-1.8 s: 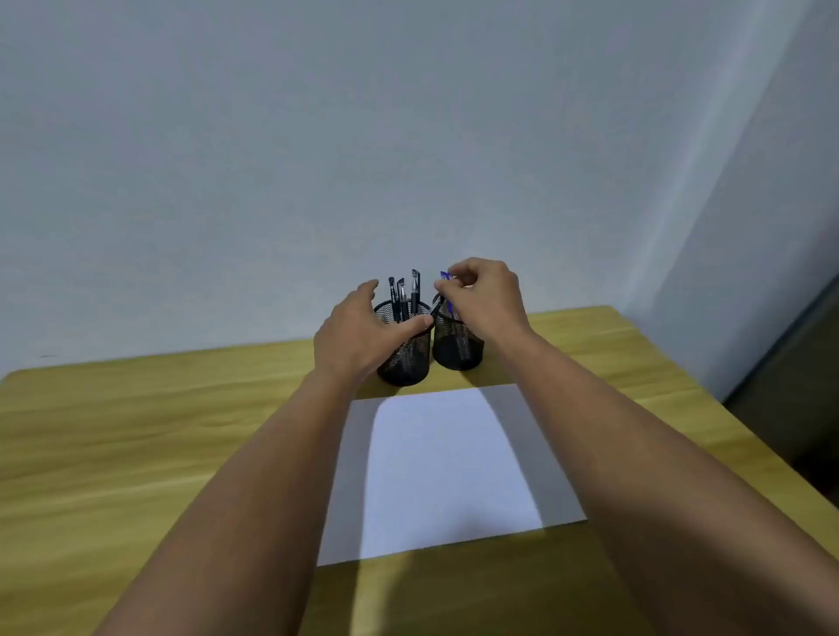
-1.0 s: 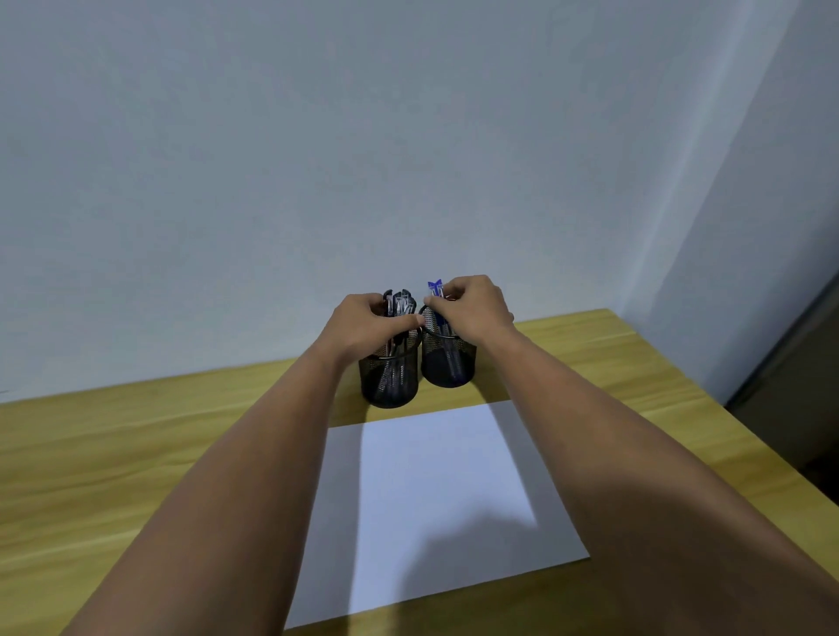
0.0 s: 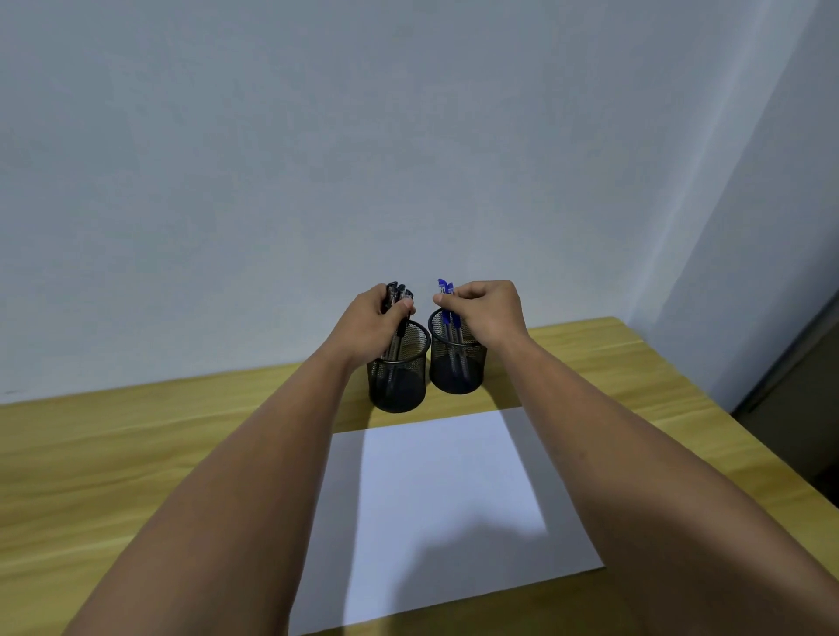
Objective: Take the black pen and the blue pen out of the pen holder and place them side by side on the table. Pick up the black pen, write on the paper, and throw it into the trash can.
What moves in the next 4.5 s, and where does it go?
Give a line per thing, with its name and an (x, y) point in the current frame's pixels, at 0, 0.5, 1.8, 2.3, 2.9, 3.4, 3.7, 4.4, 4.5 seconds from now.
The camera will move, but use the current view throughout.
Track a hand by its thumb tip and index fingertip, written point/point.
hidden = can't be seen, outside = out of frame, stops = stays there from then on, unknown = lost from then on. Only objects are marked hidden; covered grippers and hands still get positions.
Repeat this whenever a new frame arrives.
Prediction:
bunch of black pens: (395, 330) (388, 288) (184, 507) hidden hidden hidden hidden hidden hidden
pair of blue pens: (452, 327) (462, 285) (228, 516) (224, 526) stops
black pen: hidden hidden hidden (170, 537) (173, 500) (268, 450) (335, 396) (432, 424) (428, 436)
left hand: (409, 297)/(408, 304) (390, 242)/(392, 252) (185, 451)/(155, 462) (137, 477)/(133, 481) (103, 469)/(113, 434) (209, 458)/(214, 453) (279, 458)/(276, 475) (251, 454)/(242, 474) (262, 455)/(251, 471)
right hand: (429, 292)/(440, 302) (444, 246)/(455, 261) (227, 463)/(258, 454) (183, 478)/(200, 471) (149, 465)/(173, 472) (251, 450)/(257, 452) (333, 377)/(328, 393) (420, 415)/(409, 413) (420, 426)/(411, 412)

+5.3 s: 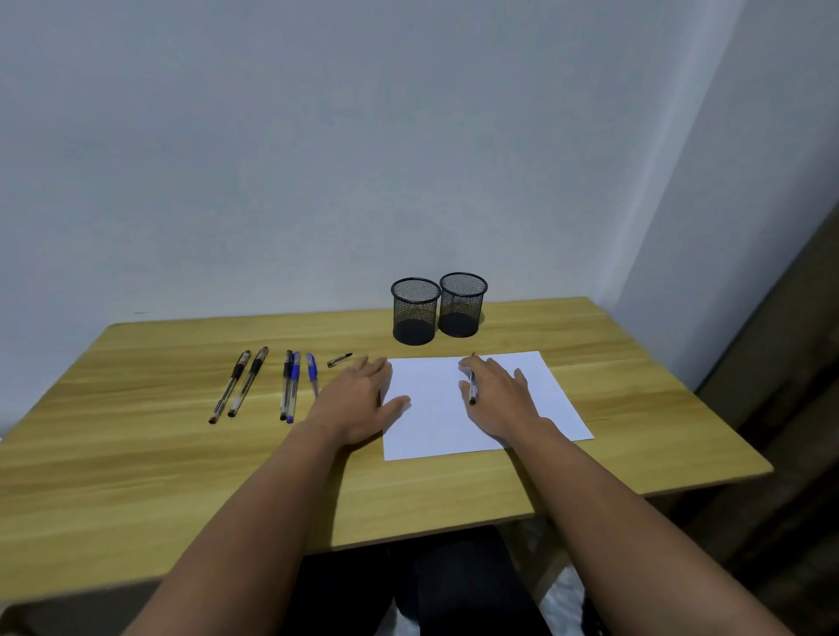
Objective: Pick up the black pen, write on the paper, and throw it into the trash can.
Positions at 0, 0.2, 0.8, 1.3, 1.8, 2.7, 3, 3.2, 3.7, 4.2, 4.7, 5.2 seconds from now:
black pen: (472, 386) (474, 369) (425, 345) (427, 345) (419, 338) (407, 345) (406, 346) (406, 344) stops
right hand: (465, 382)/(463, 366) (460, 355)/(460, 358) (410, 339)/(395, 343) (411, 339)/(398, 342) (393, 326)/(392, 344) (386, 346)/(395, 363) (383, 343)/(394, 362) (386, 343)/(393, 362) (386, 341)/(398, 360) (388, 348)/(395, 364) (391, 346)/(395, 361) (395, 346)/(400, 362)

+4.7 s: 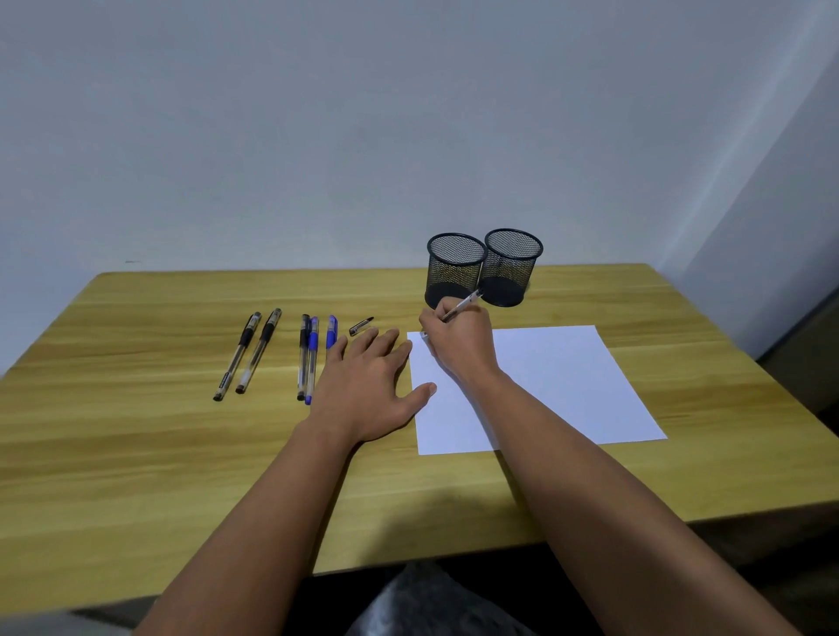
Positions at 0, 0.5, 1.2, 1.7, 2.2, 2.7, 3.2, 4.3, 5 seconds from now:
black pen: (452, 313) (452, 313) (472, 302) (466, 263) (454, 297) (469, 291) (539, 294) outside hidden
left hand: (430, 382)/(409, 337) (431, 383)/(410, 338) (431, 384)/(408, 339) (389, 333)/(377, 315) (362, 317)/(355, 316) (406, 296)/(414, 295) (503, 271)/(498, 292) (828, 438)/(772, 408) (821, 425)/(762, 398)
right hand: (425, 315)/(432, 335) (430, 315)/(437, 335) (437, 299)/(447, 320) (437, 238)/(429, 262) (449, 292)/(444, 296) (471, 285)/(466, 291) (543, 294)/(546, 312) outside outside

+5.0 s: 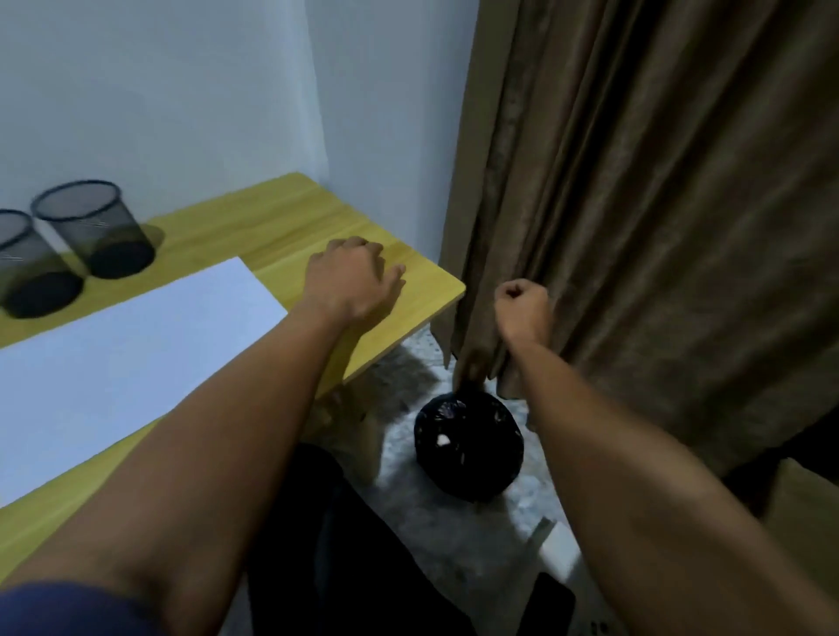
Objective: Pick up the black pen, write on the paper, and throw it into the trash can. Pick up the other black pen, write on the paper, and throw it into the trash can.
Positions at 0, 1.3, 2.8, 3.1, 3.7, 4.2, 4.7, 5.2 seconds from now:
black pen: hidden outside outside (149, 177) (83, 255) (56, 297) (47, 306) (40, 309)
left hand: (403, 265)/(377, 260) outside outside outside (1, 391)/outside outside outside outside
right hand: (505, 294)/(494, 295) outside (3, 238)/outside (139, 175)/(124, 204) (33, 255)/(55, 283) (13, 301)/(54, 325) (4, 317)/(44, 339) (6, 327)/(40, 344)

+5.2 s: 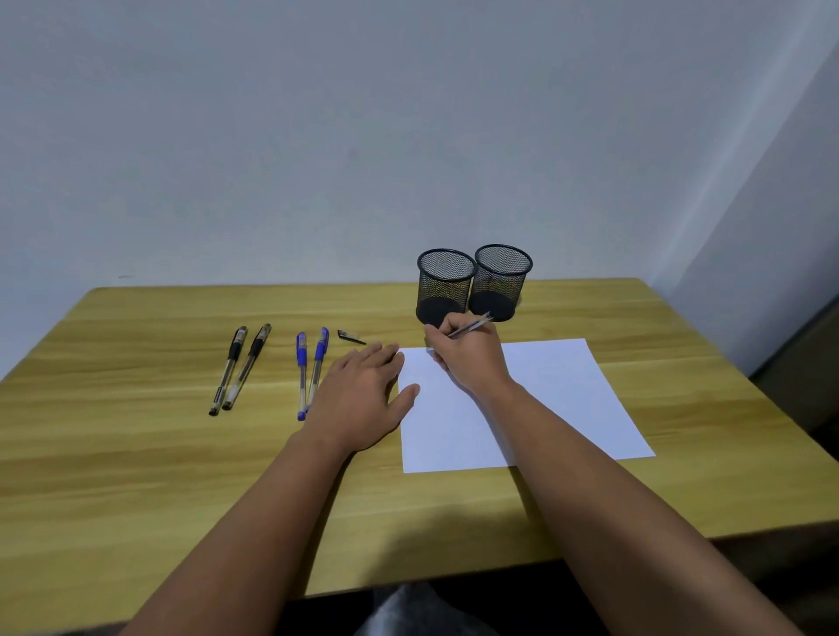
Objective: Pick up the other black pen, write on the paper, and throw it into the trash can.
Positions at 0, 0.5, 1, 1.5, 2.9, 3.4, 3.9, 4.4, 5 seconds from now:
black pen: (460, 330) (462, 332) (472, 326) (463, 329) (468, 324) (477, 321) (486, 318) (496, 303) (467, 320)
left hand: (414, 385)/(401, 352) (414, 387)/(402, 356) (414, 386)/(403, 354) (414, 384)/(403, 352) (415, 385)/(402, 352) (414, 386)/(402, 356) (414, 386)/(403, 354) (365, 343)/(366, 322) (373, 318)/(383, 321)
right hand: (426, 330)/(438, 351) (430, 328)/(441, 350) (433, 315)/(443, 345) (433, 328)/(441, 349) (451, 326)/(463, 346) (454, 321)/(468, 344) (447, 305)/(458, 333) (457, 288)/(464, 307) (468, 321)/(464, 322)

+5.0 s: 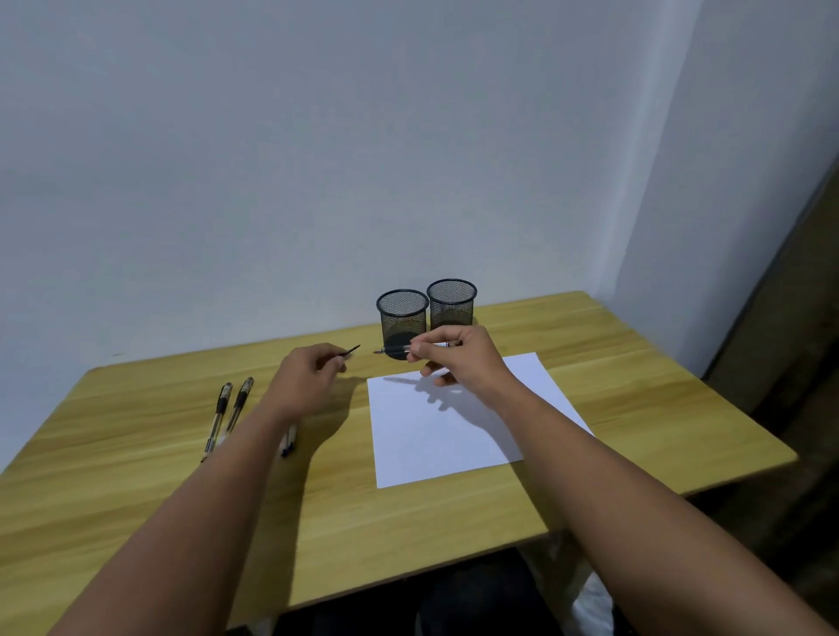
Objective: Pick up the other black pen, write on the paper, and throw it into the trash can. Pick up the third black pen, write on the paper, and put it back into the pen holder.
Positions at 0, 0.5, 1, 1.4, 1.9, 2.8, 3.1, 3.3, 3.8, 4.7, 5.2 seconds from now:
black pen: (417, 346) (434, 344) (530, 377) outside (811, 605) hidden hidden hidden hidden hidden hidden
black pen: (237, 409) (237, 409) (237, 409) (237, 409) (237, 409) (237, 409) (237, 409) (233, 409) (223, 407) (256, 400) (381, 317)
left hand: (338, 358)/(349, 359) (381, 342)/(391, 340) (490, 340)/(491, 332) (658, 413)/(635, 380) (719, 433)/(679, 418) (642, 384)/(610, 357) (382, 363)/(374, 351) (246, 395)/(246, 382) (206, 420)/(212, 417) (223, 402)/(216, 364) (349, 348)/(351, 354)
right hand: (417, 347)/(415, 348) (435, 343)/(434, 342) (530, 380)/(527, 380) (834, 458)/(823, 455) (803, 611)/(808, 631) (755, 389)/(744, 396) (495, 342)/(492, 357) (358, 361)/(357, 373) (230, 403)/(247, 402) (257, 396)/(269, 397) (368, 319)/(365, 329)

